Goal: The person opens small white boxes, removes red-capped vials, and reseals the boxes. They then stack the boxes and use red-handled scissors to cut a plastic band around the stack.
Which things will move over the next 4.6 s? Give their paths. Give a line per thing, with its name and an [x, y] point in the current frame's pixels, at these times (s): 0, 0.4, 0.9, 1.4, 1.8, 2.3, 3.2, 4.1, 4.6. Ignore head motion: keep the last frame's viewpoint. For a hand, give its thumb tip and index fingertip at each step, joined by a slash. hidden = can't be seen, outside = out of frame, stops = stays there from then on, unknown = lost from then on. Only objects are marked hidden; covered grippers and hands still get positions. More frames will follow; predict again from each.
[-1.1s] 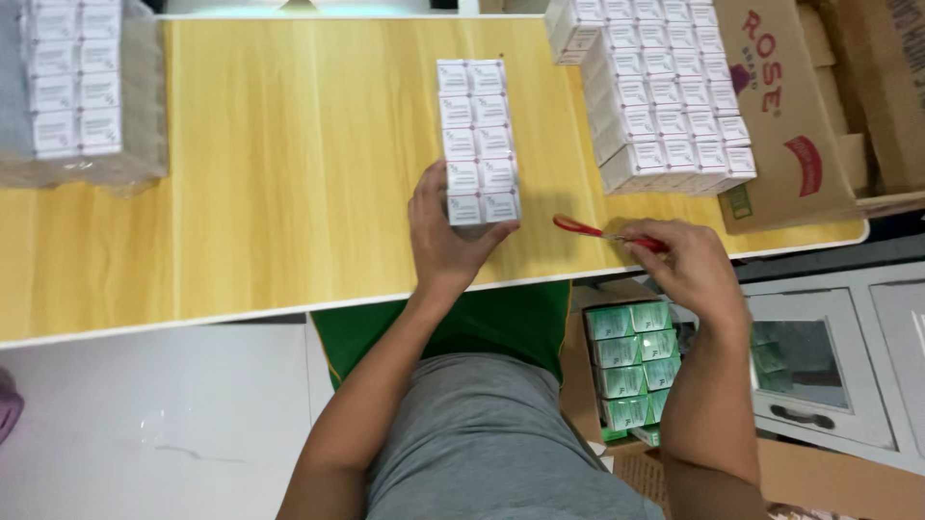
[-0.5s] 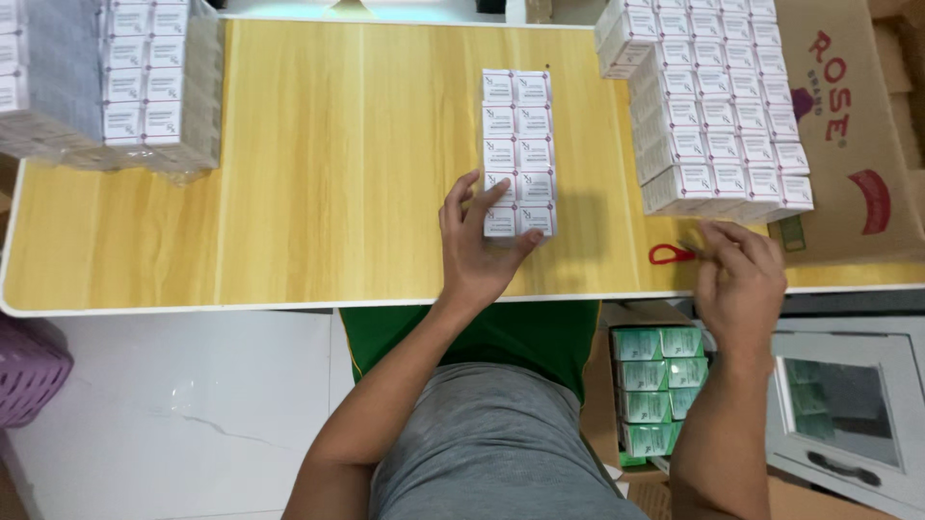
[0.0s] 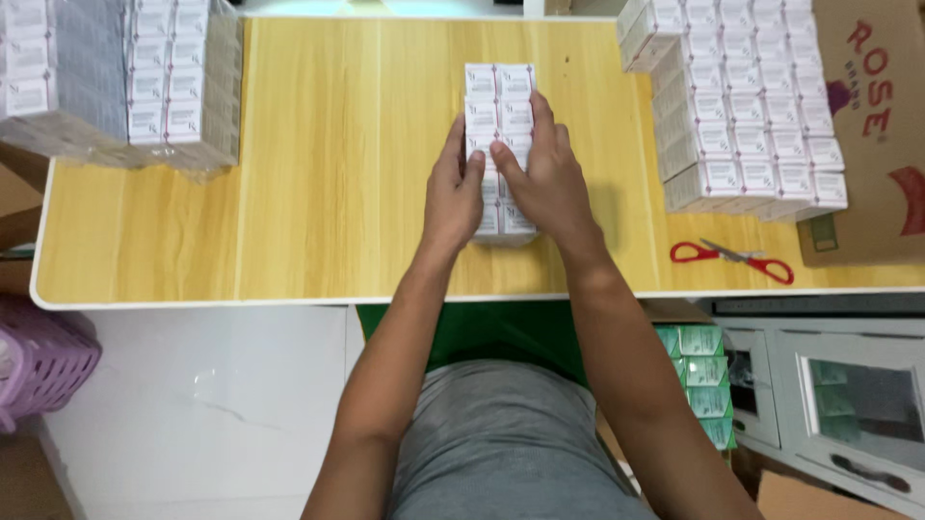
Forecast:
plastic-wrapped pack of ten small white boxes: [500, 152] [494, 158] [496, 158] [499, 163] [501, 165] [500, 164] [502, 163] [506, 168] [507, 184]
left hand: [479, 155]/[462, 117] [481, 149]/[458, 132] [484, 152]/[487, 128] [501, 135]/[471, 130] [503, 143]/[476, 133] [440, 134]/[435, 145] [508, 92]/[502, 88] [494, 60]/[491, 68] [493, 74]/[498, 77]
right hand: [492, 144]/[539, 88] [501, 143]/[529, 99] [508, 138]/[527, 134] [511, 141]/[528, 147] [511, 144]/[529, 146] [552, 126]/[563, 130] [530, 87]/[544, 78] [515, 70]/[524, 71] [518, 82]/[512, 85]

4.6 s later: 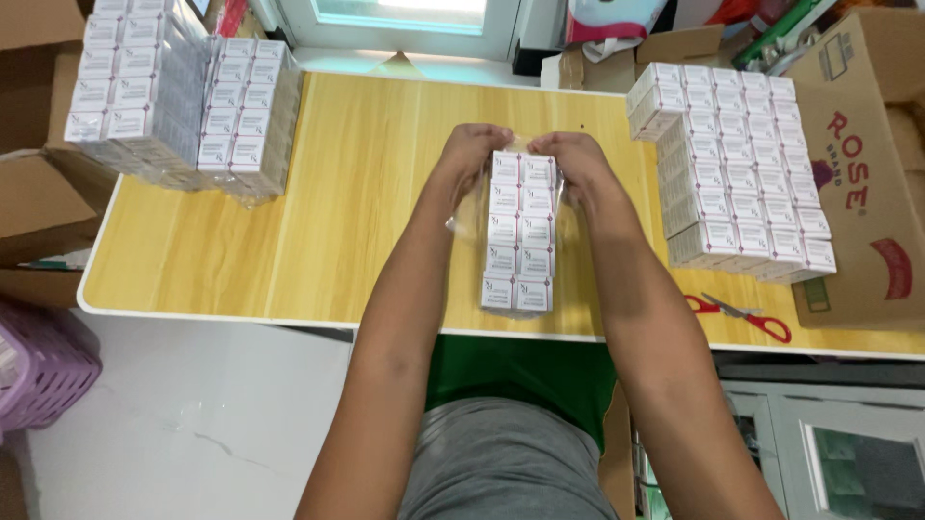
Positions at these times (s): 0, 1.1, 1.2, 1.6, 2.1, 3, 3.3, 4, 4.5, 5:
left hand: [514, 135]/[517, 138] [524, 155]/[511, 151] [522, 154]/[513, 154] [523, 159]/[511, 156] [527, 162]/[512, 156] [534, 173]/[509, 156] [488, 150]/[496, 166] [495, 163]/[481, 164] [487, 149]/[474, 176] [482, 129]/[479, 158]
right hand: [536, 144]/[530, 145] [541, 171]/[558, 172] [541, 154]/[558, 168] [555, 152]/[566, 172] [554, 151]/[567, 166] [566, 150]/[569, 162] [557, 160]/[564, 182] [558, 178]/[575, 172] [555, 179]/[561, 183] [549, 157]/[546, 159]

